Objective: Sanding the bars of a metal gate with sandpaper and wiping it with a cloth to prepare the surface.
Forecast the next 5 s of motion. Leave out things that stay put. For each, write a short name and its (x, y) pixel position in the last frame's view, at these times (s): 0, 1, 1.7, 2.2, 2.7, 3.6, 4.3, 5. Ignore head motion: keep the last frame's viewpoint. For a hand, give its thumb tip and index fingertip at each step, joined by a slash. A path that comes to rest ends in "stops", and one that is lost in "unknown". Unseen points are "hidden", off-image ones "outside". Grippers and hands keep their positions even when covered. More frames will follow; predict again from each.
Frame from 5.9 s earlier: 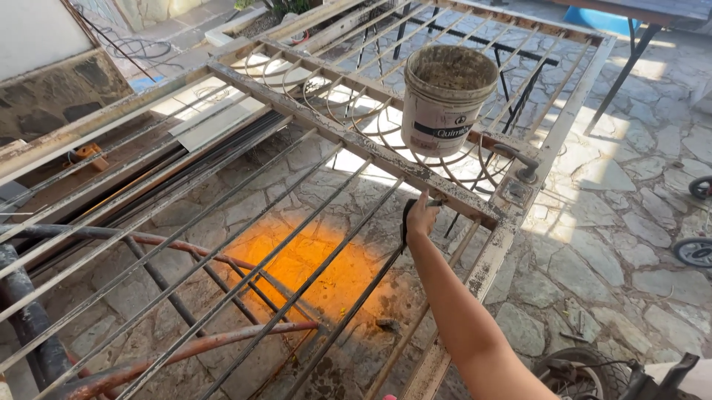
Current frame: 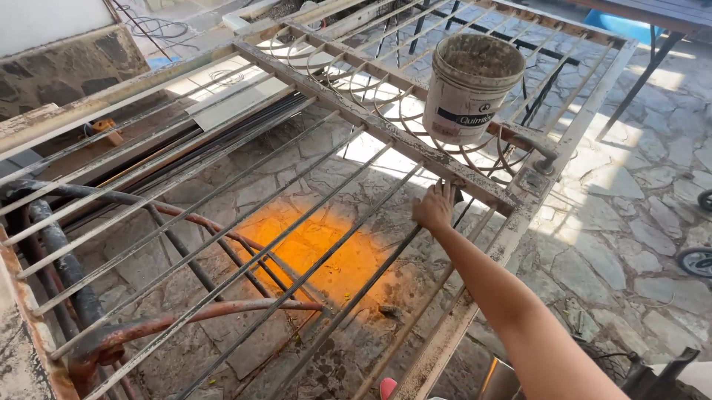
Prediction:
dark sandpaper sheet: (453, 194) (321, 348) (331, 343) outside outside outside outside outside
right hand: (412, 199)/(432, 187) outside/(272, 392) (269, 377)/(304, 375) outside outside outside outside outside

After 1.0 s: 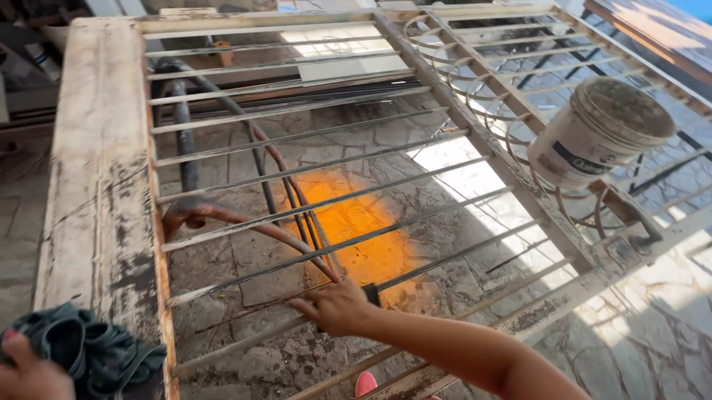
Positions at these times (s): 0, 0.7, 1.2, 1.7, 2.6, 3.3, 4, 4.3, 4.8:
dark sandpaper sheet: (366, 298) (377, 298) (283, 338) (253, 355) (255, 347) (251, 352) (216, 387) (221, 382) (353, 319)
right hand: (289, 306)/(308, 315) (314, 300)/(339, 314) (228, 385)/(218, 342) (212, 340)/(233, 338) (213, 336)/(235, 336) (194, 348)/(220, 353) (172, 365)/(198, 349) (178, 352)/(216, 361) (337, 310)/(329, 295)

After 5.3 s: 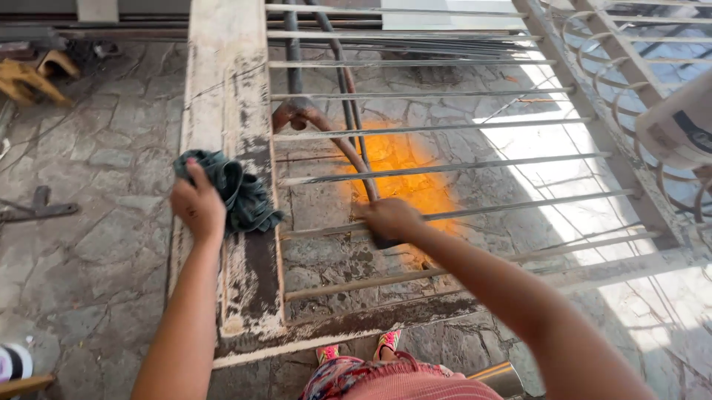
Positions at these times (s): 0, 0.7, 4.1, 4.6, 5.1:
dark sandpaper sheet: (384, 237) (528, 218) (519, 201) (377, 199) (342, 204)
dark green cloth: (231, 191) (194, 202) (222, 186) (216, 195) (227, 188)
left hand: (186, 163)/(207, 179) (145, 185)/(152, 200) (181, 133)/(189, 145) (156, 172)/(175, 176) (165, 169)/(195, 183)
right hand: (376, 226)/(364, 212) (512, 185)/(509, 198) (478, 186)/(480, 166) (333, 240)/(321, 203) (320, 235)/(293, 225)

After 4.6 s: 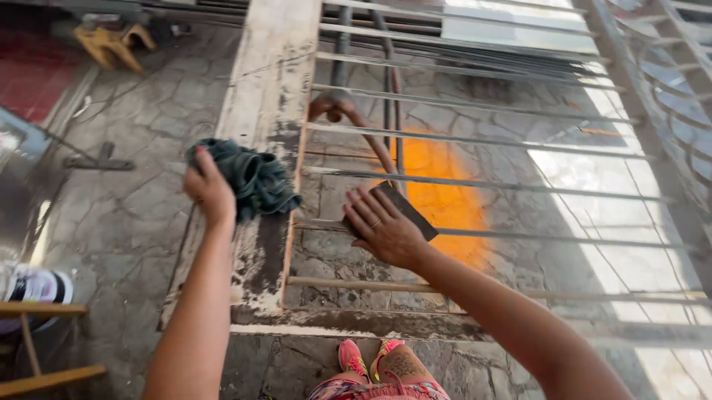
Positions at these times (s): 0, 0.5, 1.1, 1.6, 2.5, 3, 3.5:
dark sandpaper sheet: (400, 213) (364, 212) (398, 217) (408, 221) (356, 242) (366, 242) (358, 240)
dark green cloth: (247, 180) (258, 176) (238, 168) (238, 175) stops
left hand: (196, 150)/(213, 156) (203, 149)/(229, 165) (170, 153)/(193, 157) (184, 153)/(194, 161) (210, 178)/(181, 174) (216, 174)/(187, 178) (196, 182)/(187, 181)
right hand: (349, 246)/(343, 207) (336, 239)/(311, 224) (356, 250)/(339, 223) (366, 254)/(347, 225) (335, 232)/(332, 205) (340, 226)/(340, 209) (320, 214)/(329, 218)

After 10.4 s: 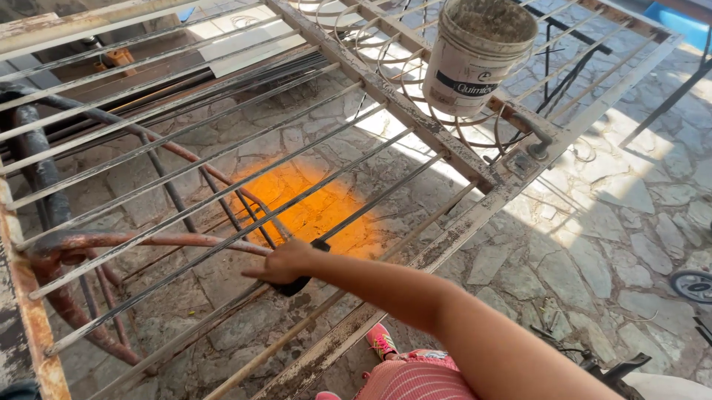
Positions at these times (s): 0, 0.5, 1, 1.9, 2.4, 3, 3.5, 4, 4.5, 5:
dark sandpaper sheet: (296, 279) (416, 182) (273, 304) (412, 204) (256, 324) (315, 279) (145, 396) (146, 398) (130, 385) (130, 386)
right hand: (247, 274)/(284, 280) (382, 167)/(403, 178) (219, 299)/(247, 297) (385, 204)/(379, 204) (208, 348)/(194, 327) (300, 292)/(272, 270) outside outside outside/(73, 395) outside

